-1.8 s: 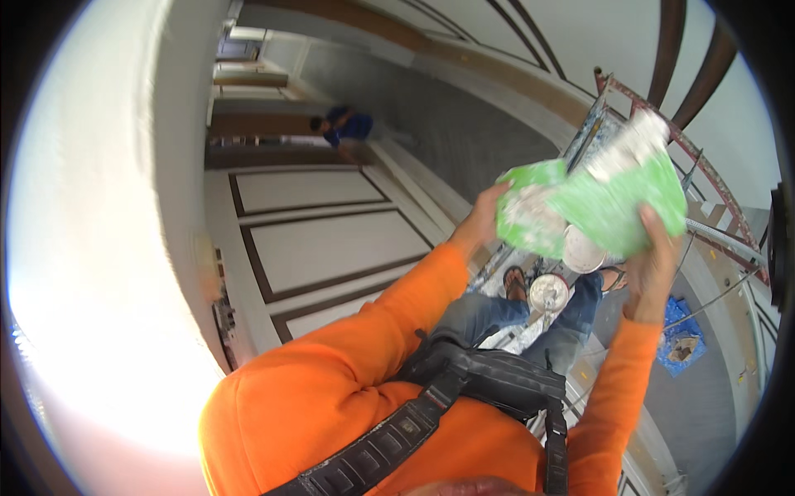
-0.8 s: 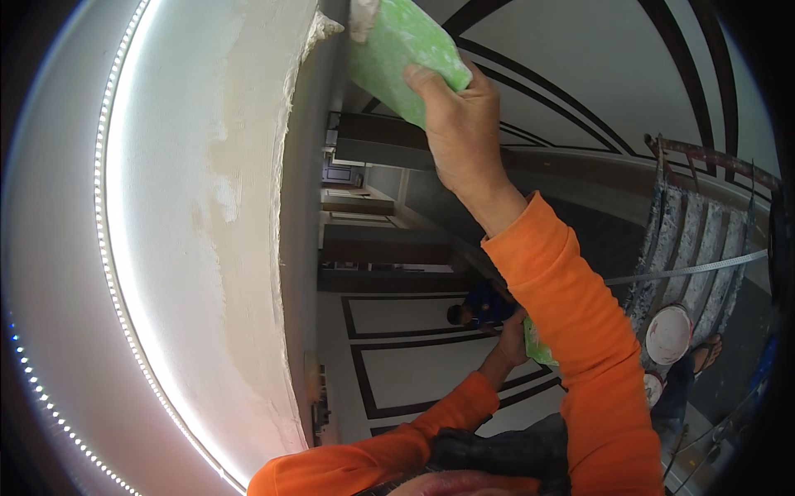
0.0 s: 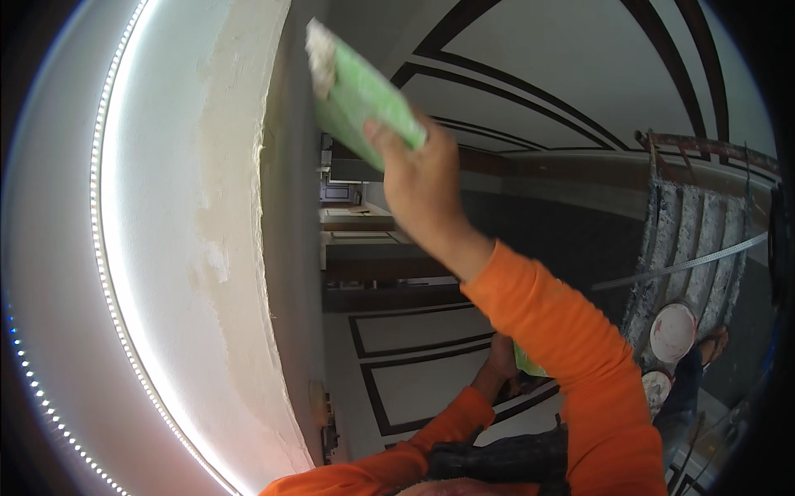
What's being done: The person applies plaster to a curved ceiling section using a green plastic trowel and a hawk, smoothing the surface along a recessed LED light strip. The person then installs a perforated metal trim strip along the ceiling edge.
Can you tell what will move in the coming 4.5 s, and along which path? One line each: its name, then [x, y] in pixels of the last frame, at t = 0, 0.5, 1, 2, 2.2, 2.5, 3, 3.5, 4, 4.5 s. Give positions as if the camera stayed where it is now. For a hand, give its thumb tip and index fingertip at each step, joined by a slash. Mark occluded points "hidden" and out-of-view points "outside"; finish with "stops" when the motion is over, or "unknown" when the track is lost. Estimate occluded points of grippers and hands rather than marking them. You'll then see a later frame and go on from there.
green plastic scraper: [360, 99] [325, 178] outside [352, 120] [329, 315] [356, 92] [271, 372] [692, 382] [686, 487] [668, 489]
green plastic scraper heaped with plaster: [528, 361] [558, 301] [551, 337] [577, 350] [592, 331] [599, 351] [613, 332] [581, 319] [572, 313] [598, 343]
left hand: [517, 321]/[538, 313] [514, 325]/[538, 318] [524, 318]/[547, 313] [565, 317]/[588, 316] [556, 326]/[578, 318] [579, 325]/[603, 323] [569, 331]/[596, 329] [557, 301]/[582, 299] [553, 299]/[575, 293] [581, 327]/[599, 326]
right hand: [367, 123]/[362, 99] [341, 198]/[319, 154] outside [374, 102]/[366, 79] [343, 356]/[338, 303] [316, 79]/[325, 37] [305, 386]/[301, 373] [751, 374]/[749, 342] unknown

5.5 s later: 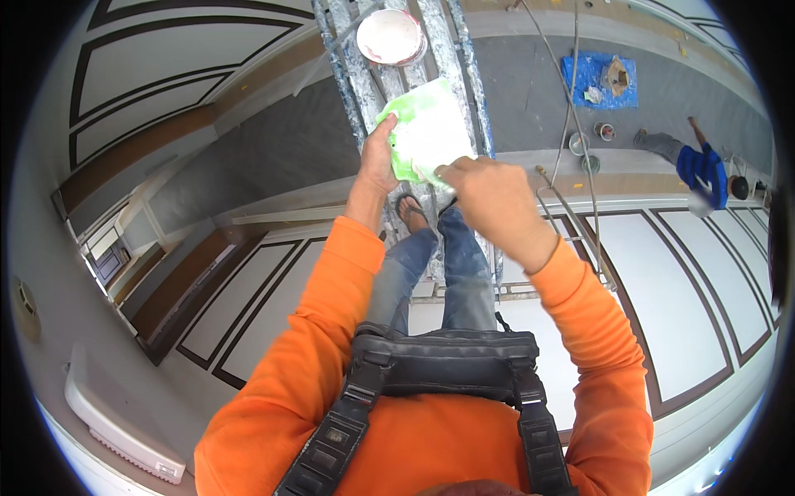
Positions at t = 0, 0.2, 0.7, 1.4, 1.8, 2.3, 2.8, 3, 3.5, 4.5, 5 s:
green plastic scraper: [435, 143] [471, 212] [84, 165] hidden hidden hidden hidden [108, 452] hidden [33, 260] hidden
green plastic scraper heaped with plaster: [407, 134] [394, 139] [367, 201] [333, 229] [332, 237] [331, 226] [324, 193] [354, 239] [351, 226] [325, 294] [320, 293]
left hand: [390, 114]/[411, 109] [368, 130]/[399, 121] [329, 195]/[353, 178] [294, 230]/[316, 209] [293, 233]/[316, 214] [289, 226]/[314, 205] [289, 242]/[310, 217] [299, 238]/[324, 214] [299, 254]/[324, 230] [299, 264]/[318, 235] [284, 247]/[311, 226]
right hand: [463, 188]/[452, 171] [478, 201]/[468, 184] [90, 170]/[92, 114] unknown

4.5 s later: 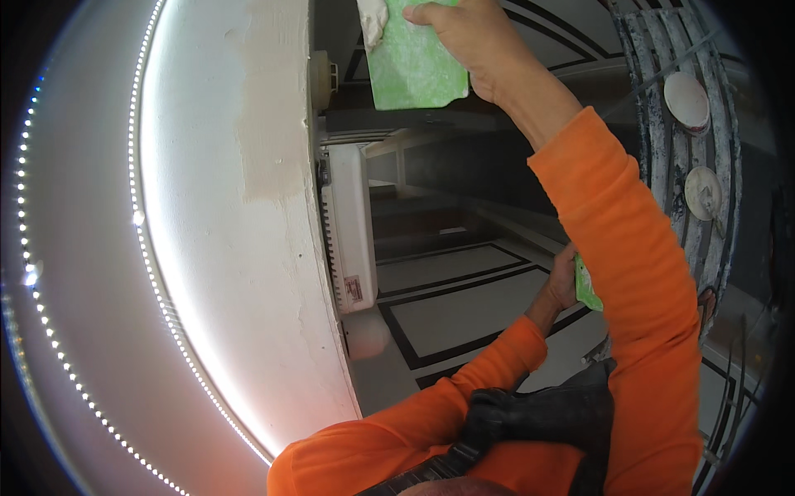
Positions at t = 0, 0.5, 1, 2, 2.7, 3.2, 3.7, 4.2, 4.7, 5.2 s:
green plastic scraper: [410, 52] [389, 33] [351, 53] [390, 21] outside outside outside outside outside [359, 14]
green plastic scraper heaped with plaster: [588, 285] [575, 287] [607, 208] [645, 169] [592, 216] [591, 205] [589, 195] [587, 185] [603, 221] [612, 237]
left hand: [588, 245]/[608, 234] [573, 232]/[598, 230] [578, 219]/[601, 219] [608, 186]/[631, 189] [584, 171]/[607, 176] unknown
right hand: [397, 21]/[389, 26] outside [360, 51]/[356, 58] outside/[397, 8] outside outside outside outside outside outside/[367, 5]

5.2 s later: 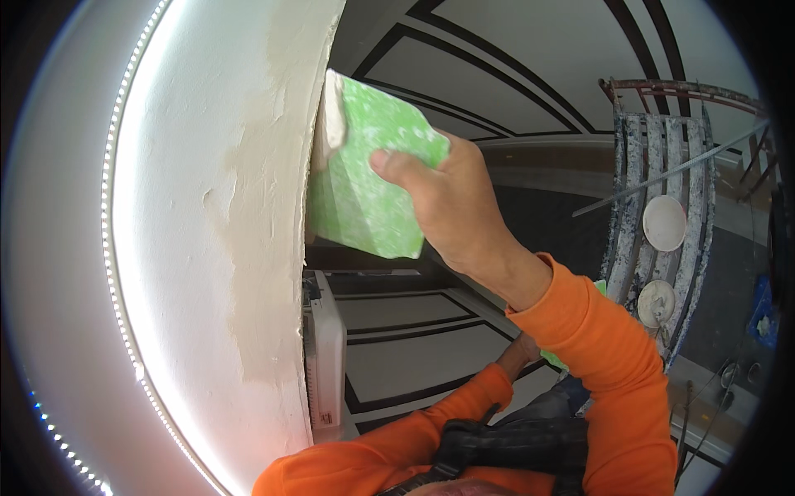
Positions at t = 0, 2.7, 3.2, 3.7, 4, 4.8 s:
green plastic scraper: [370, 170] [395, 274] [356, 313] [334, 364] [365, 414] [401, 276]
green plastic scraper heaped with plaster: [555, 358] hidden hidden hidden [570, 401] hidden
right hand: [389, 143]/[381, 149] [413, 243]/[401, 253] [365, 288]/[367, 312] [335, 396]/[335, 396] [369, 415]/[367, 403] [405, 270]/[408, 253]

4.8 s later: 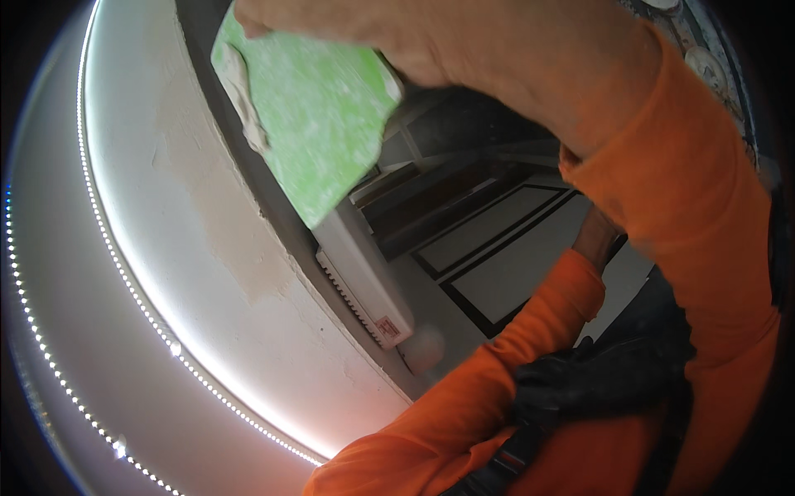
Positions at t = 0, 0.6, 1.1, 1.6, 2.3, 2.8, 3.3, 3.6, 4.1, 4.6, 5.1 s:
green plastic scraper: [307, 109] [206, 145] [364, 272] [324, 285] [324, 331] [408, 388] [687, 222] [683, 202] [642, 278] [414, 369] [392, 371]
green plastic scraper heaped with plaster: hidden hidden [687, 190] [684, 191] [676, 194] [677, 194] [658, 167] [651, 160] [624, 202] [610, 198] [615, 207]
right hand: [289, 96]/[305, 90] [266, 156]/[288, 155] [371, 328]/[342, 315] [332, 321]/[324, 305] [322, 326]/[313, 306] [406, 413]/[397, 395] [694, 256]/[694, 220] [681, 262]/[674, 237] [661, 297]/[655, 258] [424, 394]/[397, 387] [393, 381]/[369, 368]

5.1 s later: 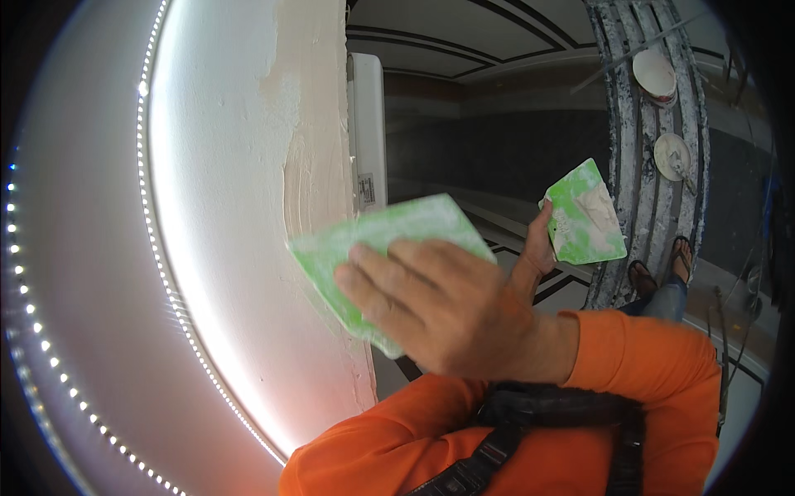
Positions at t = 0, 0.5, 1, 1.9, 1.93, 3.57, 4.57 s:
green plastic scraper: [383, 258] [339, 61] [360, 276] [598, 125] [596, 126] [392, 154] [347, 59]
green plastic scraper heaped with plaster: [585, 215] [564, 251] [568, 203] [519, 224] [518, 226] [525, 262] [521, 265]
left hand: [548, 199]/[574, 197] [546, 199]/[573, 198] [530, 192]/[554, 188] [499, 228]/[507, 216] [499, 229]/[506, 217] [512, 278]/[512, 264] [507, 280]/[507, 265]
right hand: [373, 281]/[353, 243] [357, 96]/[351, 76] [354, 294]/[347, 275] [609, 100]/[595, 91] [606, 99]/[593, 91] [411, 125]/[380, 120] [361, 28]/[349, 16]

